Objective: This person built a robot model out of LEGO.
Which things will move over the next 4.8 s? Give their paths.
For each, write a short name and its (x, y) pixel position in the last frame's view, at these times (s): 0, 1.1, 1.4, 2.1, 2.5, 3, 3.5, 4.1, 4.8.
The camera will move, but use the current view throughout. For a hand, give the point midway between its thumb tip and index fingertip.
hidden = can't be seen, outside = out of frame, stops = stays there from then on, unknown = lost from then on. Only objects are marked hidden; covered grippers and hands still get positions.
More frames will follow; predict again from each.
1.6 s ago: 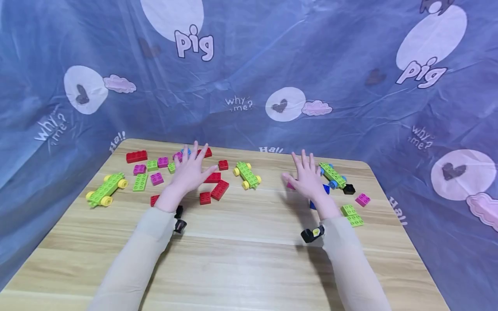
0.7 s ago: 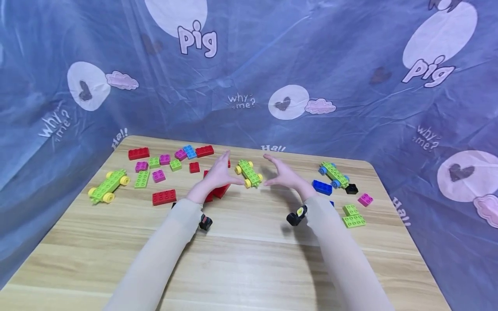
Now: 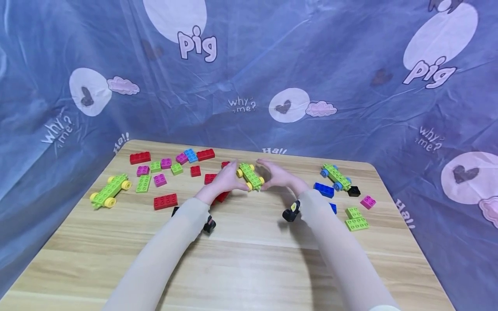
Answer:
green LEGO car base with yellow wheels: (251, 176) (251, 177) (253, 178) (257, 185) (257, 191) (256, 203) (257, 214) (258, 221) (259, 223)
left hand: (249, 174) (252, 177) (254, 178) (257, 184) (259, 189) (258, 201) (259, 212) (260, 219) (261, 223)
right hand: (264, 175) (261, 179) (261, 180) (265, 186) (266, 192) (265, 204) (265, 216) unknown

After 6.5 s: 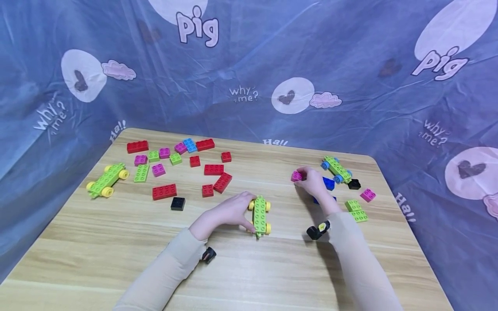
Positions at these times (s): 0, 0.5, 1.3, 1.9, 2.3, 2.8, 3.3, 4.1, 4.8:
magenta square LEGO brick: (296, 176) (296, 176) (278, 178) (267, 189) (263, 196) (262, 203) stops
right hand: (302, 176) (302, 177) (283, 180) (270, 191) (265, 199) (264, 205) stops

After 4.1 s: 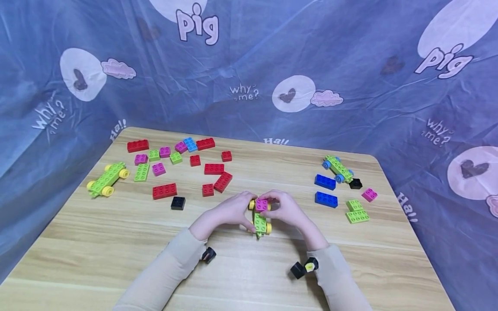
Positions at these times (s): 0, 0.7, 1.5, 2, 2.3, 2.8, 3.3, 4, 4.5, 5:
left hand: (262, 215) (262, 215) (263, 202) (265, 205) stops

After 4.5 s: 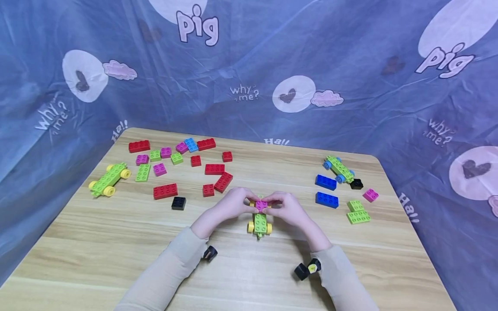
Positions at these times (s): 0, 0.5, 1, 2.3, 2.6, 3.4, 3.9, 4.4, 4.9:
right hand: (266, 208) (267, 207) (267, 207) (278, 205) (298, 203) (363, 209) (375, 218) (370, 219) (369, 219)

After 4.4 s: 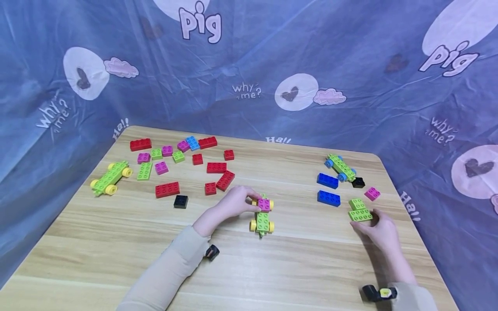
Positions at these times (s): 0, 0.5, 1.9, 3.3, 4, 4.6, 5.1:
lime green rectangular LEGO brick: (360, 215) (361, 215) (327, 193) (272, 194) (269, 202) (267, 207) (266, 209)
right hand: (371, 218) (371, 218) (336, 194) (279, 196) (274, 204) (272, 209) (271, 210)

